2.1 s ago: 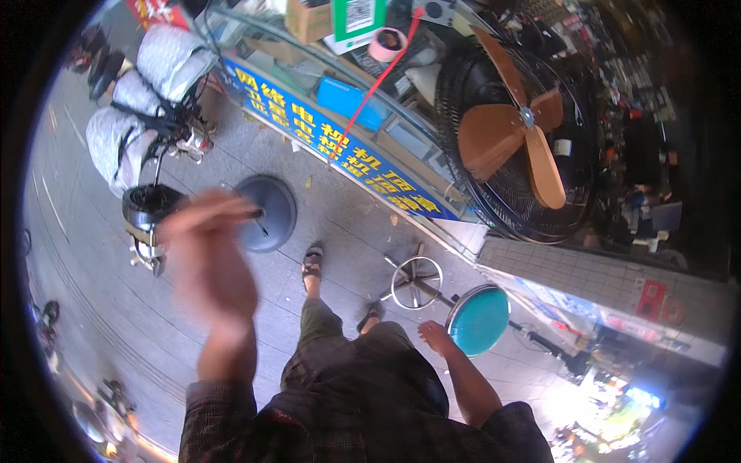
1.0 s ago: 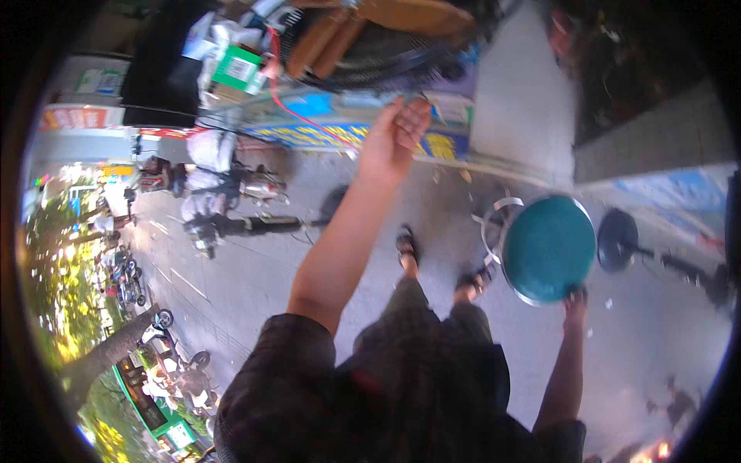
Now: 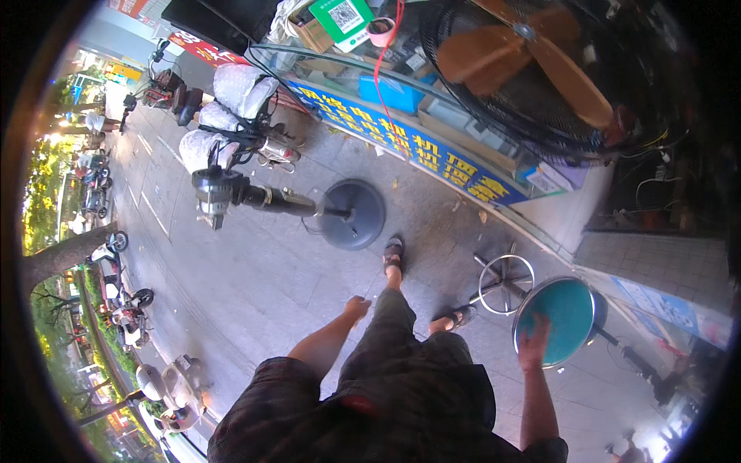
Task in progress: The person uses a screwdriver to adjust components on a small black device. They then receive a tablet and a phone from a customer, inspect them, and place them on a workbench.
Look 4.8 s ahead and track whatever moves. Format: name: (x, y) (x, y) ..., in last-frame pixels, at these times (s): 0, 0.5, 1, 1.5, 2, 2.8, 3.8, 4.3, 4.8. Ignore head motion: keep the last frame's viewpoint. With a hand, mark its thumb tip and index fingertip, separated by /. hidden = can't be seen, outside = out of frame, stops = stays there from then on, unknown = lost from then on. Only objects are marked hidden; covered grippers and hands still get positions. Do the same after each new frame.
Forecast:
clear-handled screwdriver: hidden hidden hidden hidden hidden hidden (493, 331) (472, 452) (530, 444)
metal tweezers: hidden hidden hidden hidden hidden hidden hidden (468, 449) (530, 449)
left hand: (375, 299)/(368, 299) (372, 159)/(367, 149) (385, 15)/(384, 13) (387, 23)/(387, 21) (383, 19)/(387, 17) outside (424, 324)/(420, 322) (488, 410)/(497, 400) (526, 359)/(532, 356)
right hand: (527, 331)/(538, 316) (503, 318)/(504, 317) (492, 281)/(491, 283) (483, 279)/(480, 284) (487, 279)/(484, 282) (491, 275)/(489, 277) (485, 335)/(483, 326) (487, 452)/(477, 447) (534, 444)/(521, 444)

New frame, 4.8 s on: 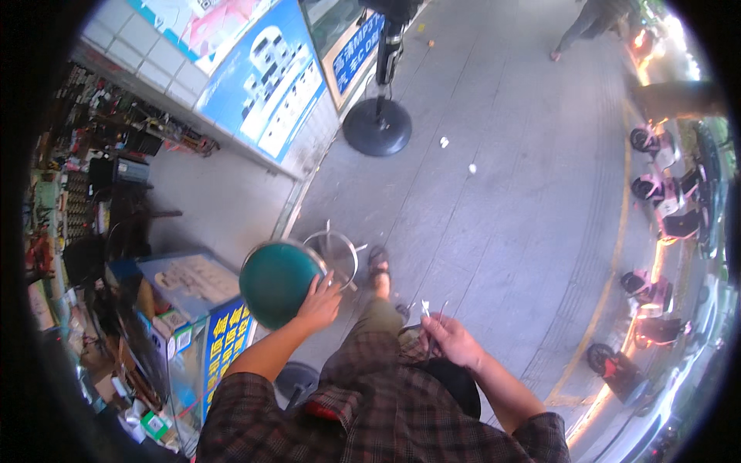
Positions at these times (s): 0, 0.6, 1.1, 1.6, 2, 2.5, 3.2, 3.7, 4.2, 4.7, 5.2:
teal-seat metal stool: (285, 282) (279, 287) (289, 283) (335, 193) hidden hidden hidden hidden hidden hidden hidden
clear-handled screwdriver: (427, 319) (465, 202) (499, 146) (451, 73) (416, 50) (426, 62) (419, 36) (418, 27) (419, 24) (418, 20) (405, 30)
metal tweezers: (441, 313) (459, 221) (495, 132) (456, 80) (422, 57) (391, 36) (347, 12) (357, 12) (338, 9) (352, 11) (352, 11)
black pedestal fan without blades: (390, 41) (390, 41) (390, 41) (390, 41) (390, 41) (390, 41) (390, 41) (390, 41) (390, 41) (384, 11) (385, 10)
left hand: (338, 309)/(336, 300) (327, 290)/(321, 291) (329, 273)/(323, 275) (311, 216)/(308, 220) (393, 91)/(400, 81) (381, 74)/(386, 82) (364, 15)/(369, 21) outside/(359, 14) outside/(345, 14) outside/(358, 7) outside/(356, 8)
right hand: (426, 317)/(422, 335) (468, 185)/(455, 201) (491, 134)/(485, 146) (442, 71)/(438, 80) (412, 48)/(412, 59) (425, 64)/(425, 63) (417, 40)/(419, 34) (421, 34)/(421, 28) (424, 35)/(423, 25) (427, 36)/(424, 21) (409, 31)/(404, 33)

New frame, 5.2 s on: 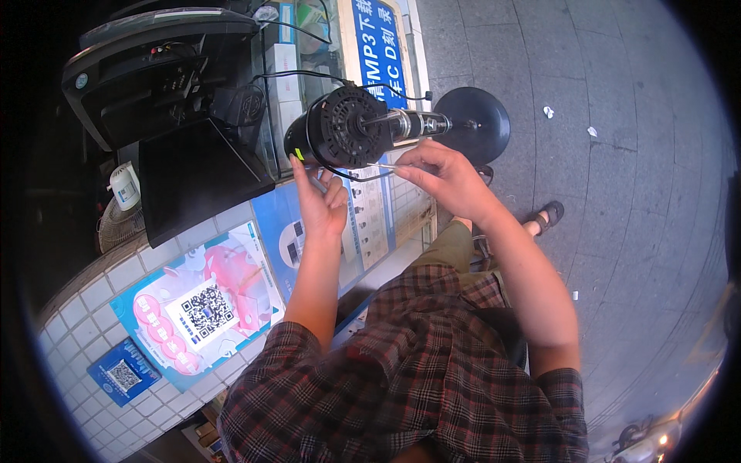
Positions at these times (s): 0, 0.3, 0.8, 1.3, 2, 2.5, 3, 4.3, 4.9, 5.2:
clear-handled screwdriver: (396, 168) (392, 169) (397, 168) (397, 171) (391, 180) (405, 158) (410, 179) (450, 110) (436, 80) (453, 86)
metal tweezers: (318, 184) (320, 185) (327, 180) (325, 180) (323, 179) (323, 179) (322, 179) (301, 200) (338, 218) (368, 232)
black pedestal fan without blades: (347, 127) (348, 127) (348, 122) (349, 123) (348, 121) (347, 122) (346, 125) (359, 140) (341, 134) (341, 134)
left hand: (288, 160)/(318, 172) (291, 160)/(316, 173) (295, 153)/(323, 153) (297, 152)/(325, 147) (294, 152)/(321, 164) (294, 155)/(321, 162) (286, 157)/(316, 157) (310, 188)/(321, 175) (337, 224)/(374, 218) (386, 210)/(404, 193)
right hand: (401, 174)/(400, 167) (400, 175)/(397, 173) (403, 172)/(400, 177) (407, 171)/(399, 183) (401, 195)/(403, 181) (415, 173)/(414, 156) (419, 190)/(415, 173) (456, 121)/(457, 107) (454, 91)/(442, 73) (469, 94)/(465, 80)

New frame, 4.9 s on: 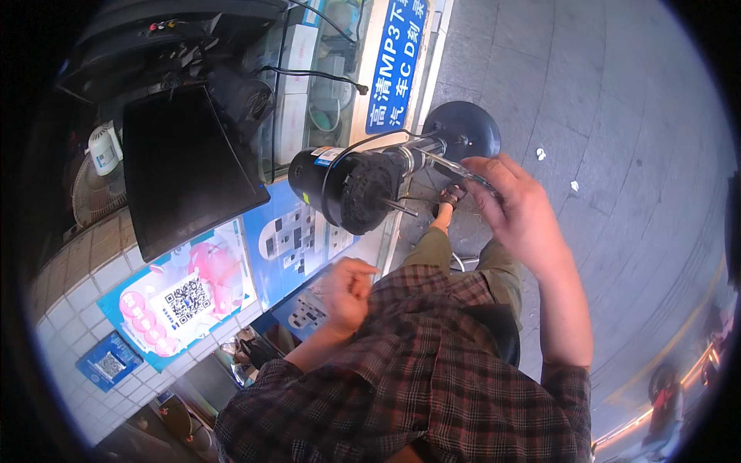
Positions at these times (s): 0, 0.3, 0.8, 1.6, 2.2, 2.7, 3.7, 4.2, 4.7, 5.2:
clear-handled screwdriver: (463, 172) (478, 192) (480, 196) (394, 235) (362, 226) (344, 230) (348, 227) (351, 223) (356, 227) (361, 228)
metal tweezers: (329, 248) (357, 274) (353, 287) hidden hidden hidden hidden (355, 297) (422, 139) (369, 139)
left hand: (331, 265)/(364, 263) (377, 262)/(394, 244) (366, 261)/(390, 283) (332, 207)/(392, 193) (338, 206)/(384, 182) (354, 218)/(384, 183) (344, 269)/(338, 233) (345, 264)/(342, 233) (359, 258)/(350, 229) (363, 258)/(355, 229)
right hand: (475, 191)/(472, 168) (488, 207)/(490, 190) (493, 207)/(490, 189) (400, 249)/(390, 229) (376, 265)/(352, 241) (348, 252)/(332, 230) (369, 277)/(352, 241) (350, 303)/(346, 287) (427, 134)/(405, 140) (357, 134)/(360, 137)

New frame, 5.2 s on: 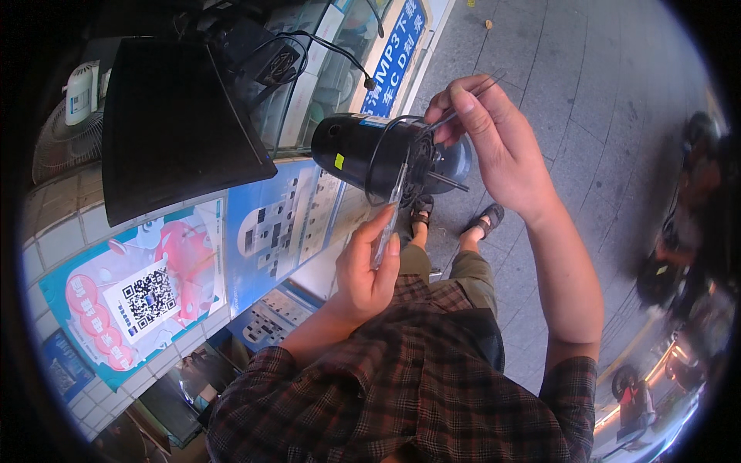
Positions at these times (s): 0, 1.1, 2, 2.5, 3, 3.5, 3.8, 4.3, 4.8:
metal tweezers: (463, 106) (485, 125) (436, 138) (433, 133) (442, 137) (445, 139) (439, 133) (423, 128) (467, 137)
left hand: (391, 244)/(385, 211) (388, 244)/(387, 209) (388, 244)/(388, 209) (388, 241)/(388, 207) (375, 240)/(379, 203) (371, 241)/(375, 206) (368, 241)/(372, 206) (377, 243)/(380, 213) (337, 249)/(351, 210)
right hand: (462, 96)/(443, 105) (469, 129)/(483, 133) (449, 147)/(470, 146) (444, 140)/(468, 138) (453, 151)/(475, 147) (455, 147)/(469, 138) (450, 147)/(459, 135) (438, 131)/(454, 123) (470, 146)/(467, 133)

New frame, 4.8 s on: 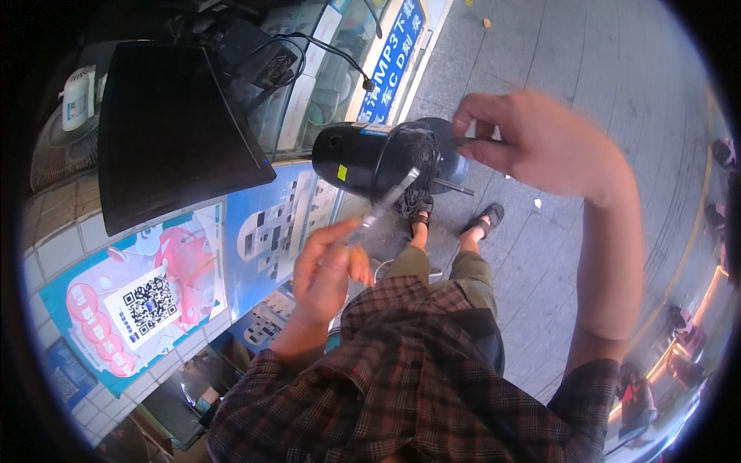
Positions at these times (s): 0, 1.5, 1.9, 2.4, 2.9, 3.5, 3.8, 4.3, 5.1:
clear-handled screwdriver: (380, 208) (281, 130) (308, 141) (396, 110) (413, 113) (428, 116) (429, 113) (425, 105) (543, 221)
metal tweezers: (469, 140) (414, 84) (457, 84) (453, 85) (460, 113) (467, 117) (465, 101) (444, 114) hidden
black pedestal fan without blades: (380, 162) (384, 167) (396, 178) stops
left hand: (337, 254)/(352, 214) (310, 117)/(327, 124) (326, 141)/(327, 124) (403, 126)/(403, 115) (411, 136)/(414, 134) (423, 141)/(417, 138) (429, 139)/(419, 137) (432, 136)/(429, 133) (428, 131)/(424, 125)
right hand: (472, 149)/(469, 136) (398, 95)/(404, 99) (436, 91)/(428, 101) (432, 109)/(424, 110) (449, 108)/(429, 114) (462, 113)/(436, 125) (460, 141)/(461, 134) (488, 113)/(485, 93) (518, 217)/(507, 208)

